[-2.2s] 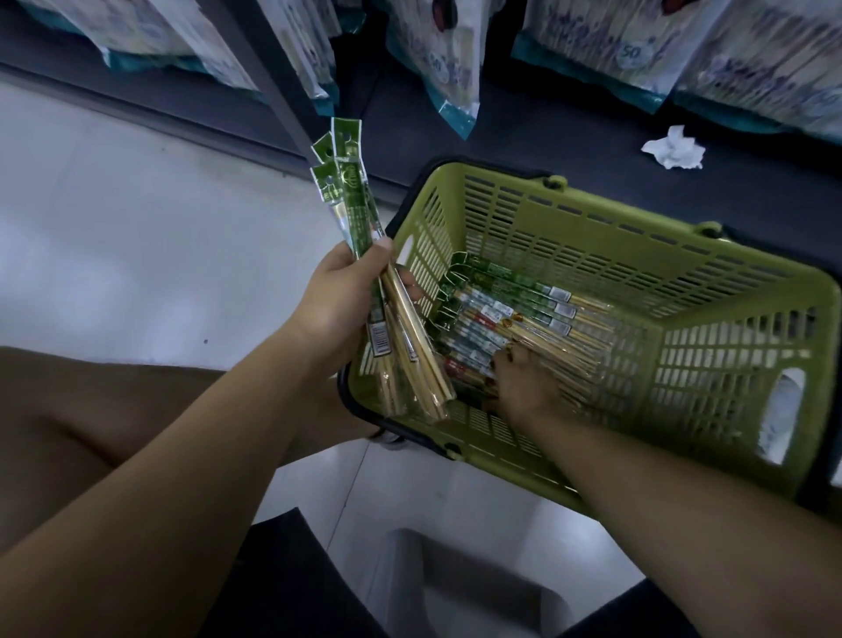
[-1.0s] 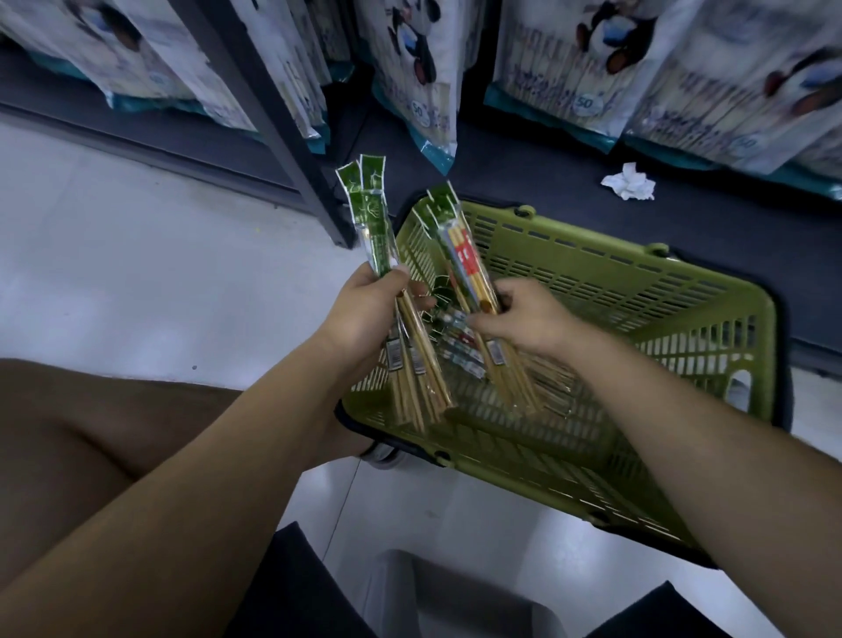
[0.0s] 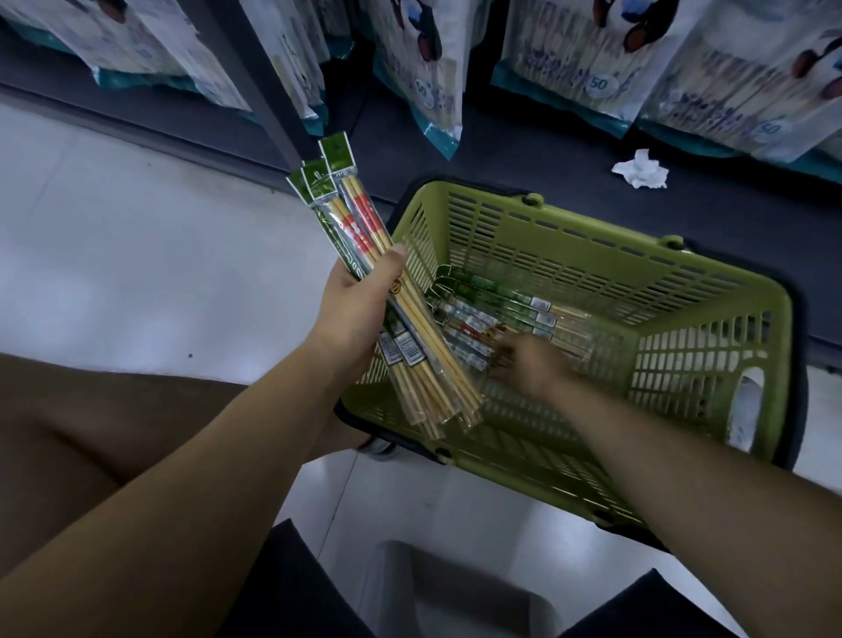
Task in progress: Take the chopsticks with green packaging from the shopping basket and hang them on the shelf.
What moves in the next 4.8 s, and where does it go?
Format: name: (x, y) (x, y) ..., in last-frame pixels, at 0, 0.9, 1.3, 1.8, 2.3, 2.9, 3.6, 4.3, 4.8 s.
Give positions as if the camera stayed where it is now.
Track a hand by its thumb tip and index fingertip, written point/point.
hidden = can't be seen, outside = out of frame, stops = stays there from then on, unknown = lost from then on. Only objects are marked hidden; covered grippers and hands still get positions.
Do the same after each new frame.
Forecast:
bundle of green-topped chopstick packs: (388, 292) (401, 281) (555, 215) hidden hidden hidden hidden hidden hidden
blue-label chopstick pack: (484, 325) (500, 311) (613, 183) hidden hidden hidden hidden hidden hidden
left hand: (403, 243)/(394, 257) (422, 235)/(411, 243) (620, 140)/(611, 106) unknown
right hand: (492, 371)/(491, 346) (501, 335)/(508, 330) (599, 193)/(578, 158) unknown

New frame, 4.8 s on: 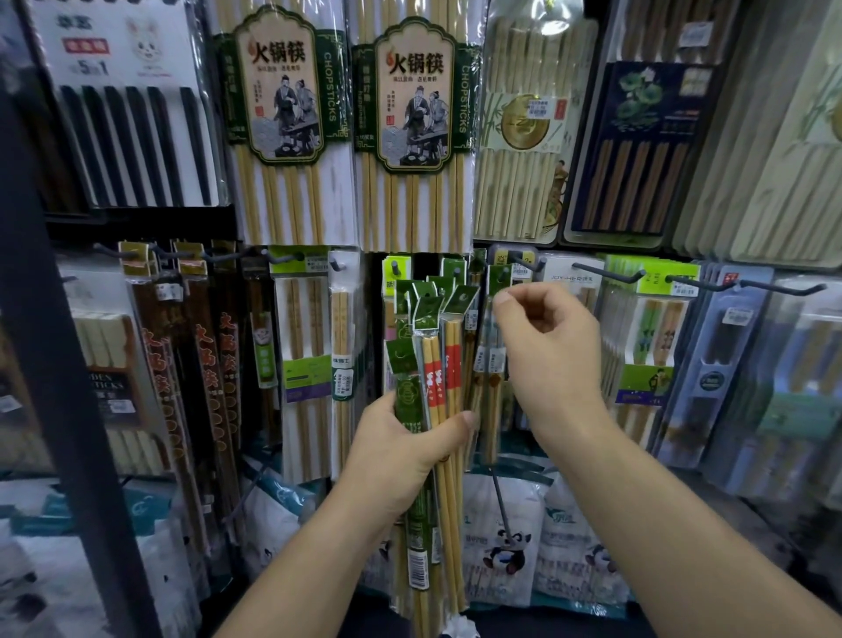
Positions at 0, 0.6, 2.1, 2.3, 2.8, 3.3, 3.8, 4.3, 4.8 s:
bundle of green-topped chopstick packs: (429, 450) (418, 452) (408, 454) (409, 454) (414, 456) (416, 459) (407, 453) (408, 454) (418, 455)
red-label chopstick pack: (454, 441) (479, 373) hidden hidden hidden hidden hidden hidden hidden
green chopstick pack: hidden hidden (495, 388) (483, 367) (499, 389) (485, 391) hidden hidden hidden
red-label chopstick pack: (437, 447) (431, 446) (424, 447) (423, 447) (426, 450) (440, 445) (480, 396) (491, 388) (482, 394)
left hand: (473, 411)/(462, 400) (460, 404)/(451, 396) (449, 418)/(446, 423) (444, 412)/(444, 422) (452, 412)/(444, 423) (488, 418)/(462, 414) (447, 379)/(439, 407) (440, 387)/(443, 415) (453, 396)/(462, 407)
right hand: (499, 295)/(498, 294) (513, 267)/(502, 286) (515, 259)/(506, 287) (520, 256)/(511, 293) (514, 265)/(506, 277) (449, 318)/(457, 314) (511, 275)/(497, 282) (517, 280)/(506, 312) (460, 305)/(452, 317)

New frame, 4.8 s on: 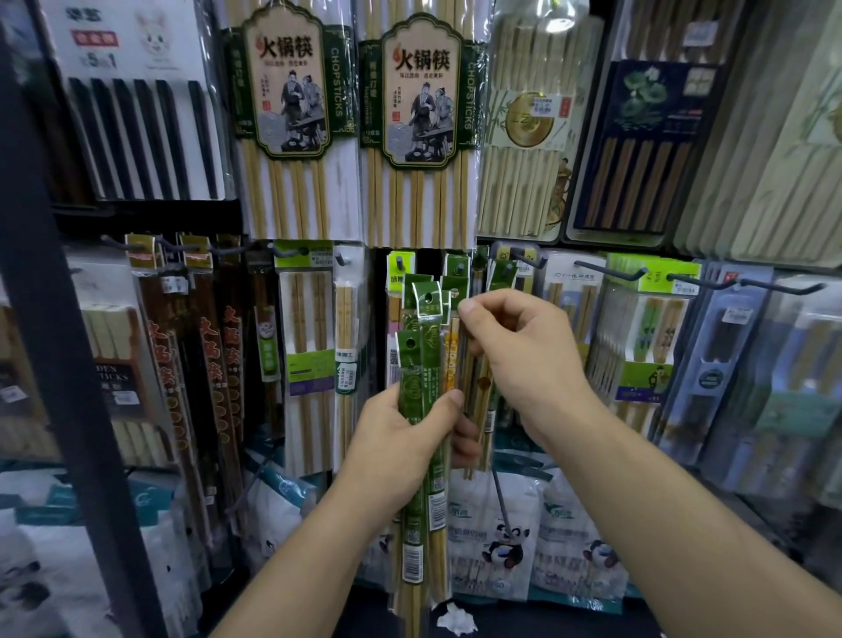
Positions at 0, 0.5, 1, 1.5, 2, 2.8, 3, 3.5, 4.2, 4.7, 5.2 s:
bundle of green-topped chopstick packs: (421, 447) (401, 442) (403, 442) (420, 439) (410, 439) (415, 441) (414, 441) (420, 445) (402, 442) (409, 442) (425, 444)
orange-label chopstick pack: (445, 414) (490, 385) (490, 381) (492, 373) hidden hidden hidden hidden hidden hidden hidden
green chopstick pack: hidden hidden hidden (442, 406) (496, 390) (501, 387) (499, 392) (485, 385) hidden hidden hidden
red-label chopstick pack: hidden hidden hidden hidden hidden hidden hidden (441, 425) (473, 395) (492, 402) (486, 397)
pale-label chopstick pack: hidden hidden hidden hidden hidden hidden hidden hidden (417, 422) (420, 422) (441, 417)
left hand: (455, 390)/(465, 401) (427, 384)/(431, 401) (432, 381)/(434, 395) (448, 381)/(451, 375) (431, 375)/(431, 389) (447, 379)/(452, 382) (448, 381)/(451, 385) (457, 385)/(464, 389) (426, 376)/(440, 385) (429, 378)/(442, 373) (448, 377)/(456, 373)
right hand: (464, 300)/(456, 312) (519, 259)/(511, 288) (516, 269)/(509, 295) (489, 289)/(488, 312) (522, 268)/(518, 308) (516, 279)/(527, 312) (509, 270)/(516, 312) (464, 302)/(458, 320) (518, 267)/(509, 305) (506, 278)/(516, 321) (467, 314)/(469, 348)

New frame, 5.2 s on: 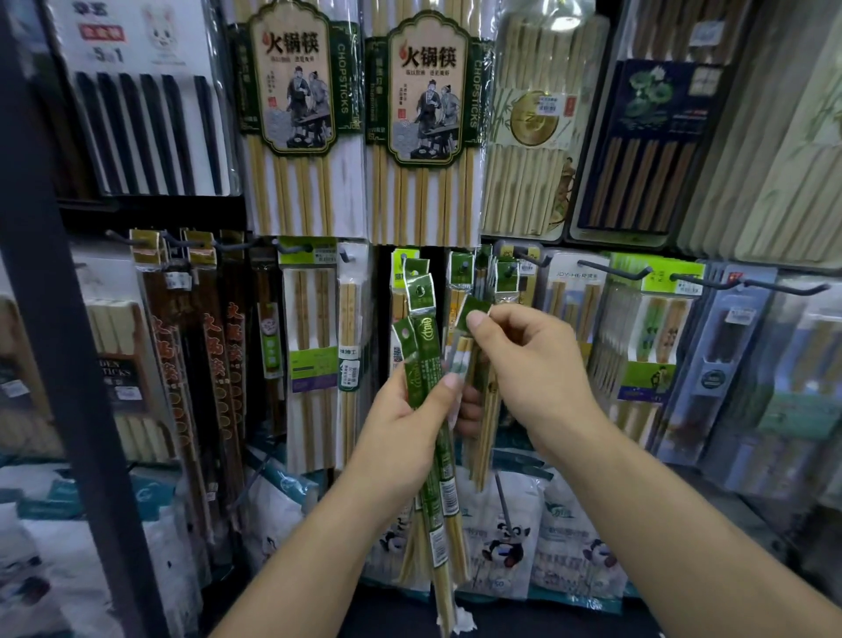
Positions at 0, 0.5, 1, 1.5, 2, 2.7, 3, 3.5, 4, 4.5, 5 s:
bundle of green-topped chopstick packs: (429, 441) (413, 433) (412, 432) (411, 440) (428, 446) (416, 426) (418, 432) (432, 407) hidden hidden hidden
pale-label chopstick pack: (445, 414) (485, 393) (489, 373) (485, 368) hidden hidden hidden hidden hidden hidden hidden
green chopstick pack: hidden hidden hidden hidden (447, 419) (503, 392) (501, 385) (494, 387) hidden hidden hidden
green chopstick pack: hidden hidden hidden hidden hidden hidden hidden (437, 453) (488, 380) (500, 374) hidden
green chopstick pack: hidden hidden hidden hidden hidden hidden hidden hidden (427, 400) (438, 391) (490, 375)
left hand: (452, 374)/(460, 371) (431, 372)/(439, 382) (434, 375)/(442, 383) (448, 366)/(447, 379) (457, 370)/(472, 369) (432, 363)/(439, 380) (420, 368)/(444, 376) (449, 365)/(461, 370) (433, 371)/(449, 387) (446, 375)/(467, 382) (499, 368)/(516, 380)
right hand: (472, 312)/(473, 346) (514, 266)/(506, 293) (528, 260)/(540, 303) (527, 267)/(526, 299) (468, 299)/(461, 314) (530, 269)/(538, 312) (524, 278)/(531, 315) (468, 309)/(466, 343) (528, 261)/(531, 304) (528, 271)/(527, 293) (526, 262)/(526, 304)

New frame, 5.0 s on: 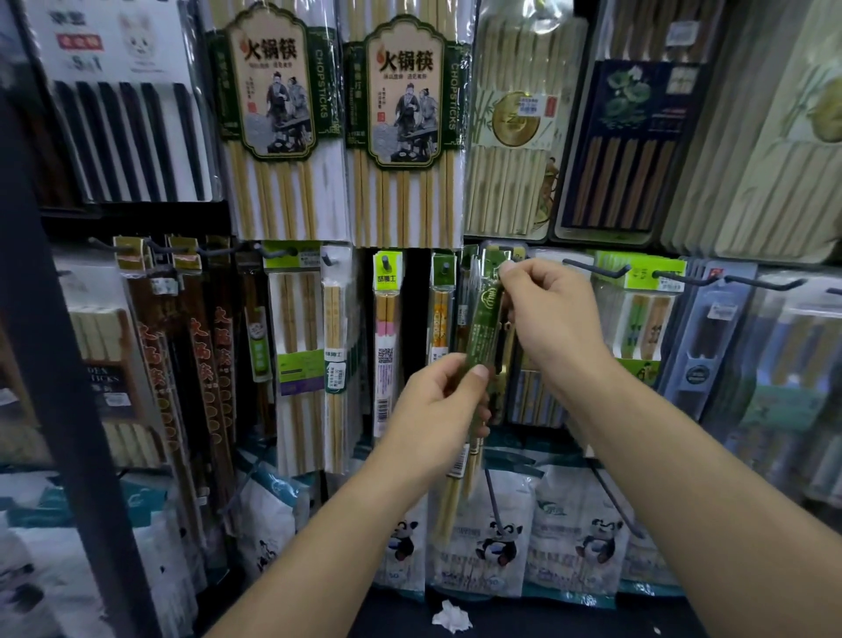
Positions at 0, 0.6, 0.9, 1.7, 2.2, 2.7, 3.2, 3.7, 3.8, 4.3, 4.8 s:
green chopstick pack: (476, 375) (486, 371) (481, 346) (481, 346) hidden hidden hidden hidden hidden hidden hidden
left hand: (480, 367)/(498, 380) (472, 368)/(468, 355) (487, 346)/(463, 302) (462, 528)/(474, 503) outside outside outside outside outside outside outside
right hand: (506, 262)/(507, 304) (497, 278)/(501, 311) (488, 303)/(500, 273) (520, 462)/(508, 460) outside outside outside outside outside outside outside

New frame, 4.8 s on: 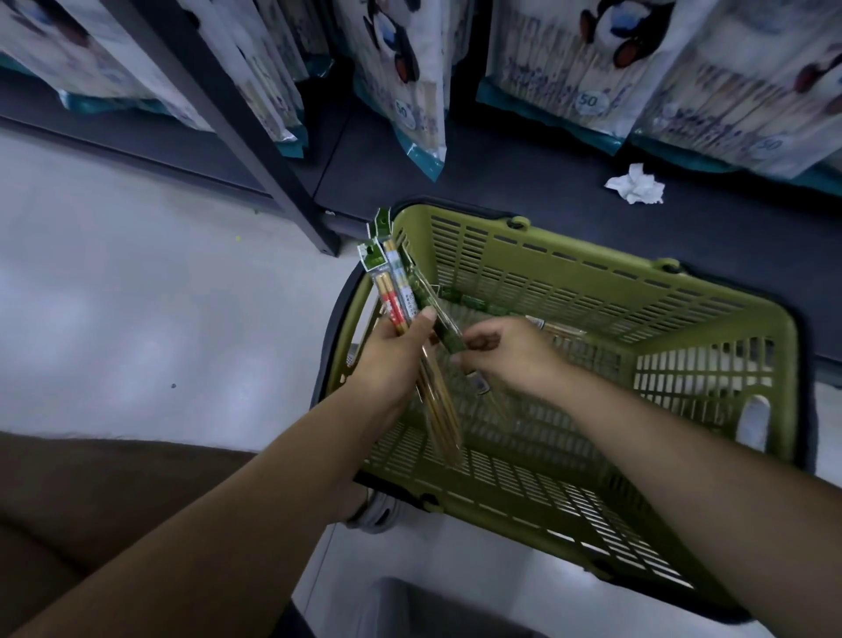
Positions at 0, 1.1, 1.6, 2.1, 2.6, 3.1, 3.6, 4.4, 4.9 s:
small bundle of green-topped chopstick packs: (416, 342) (419, 350) (507, 244) hidden hidden hidden hidden hidden hidden
blue-label chopstick pack: (513, 316) (493, 334) (596, 281) hidden hidden hidden hidden hidden hidden
left hand: (428, 311)/(431, 312) (431, 312)/(434, 315) (594, 198)/(565, 203) unknown
right hand: (447, 363)/(453, 346) (508, 354)/(512, 353) (579, 301)/(581, 307) unknown

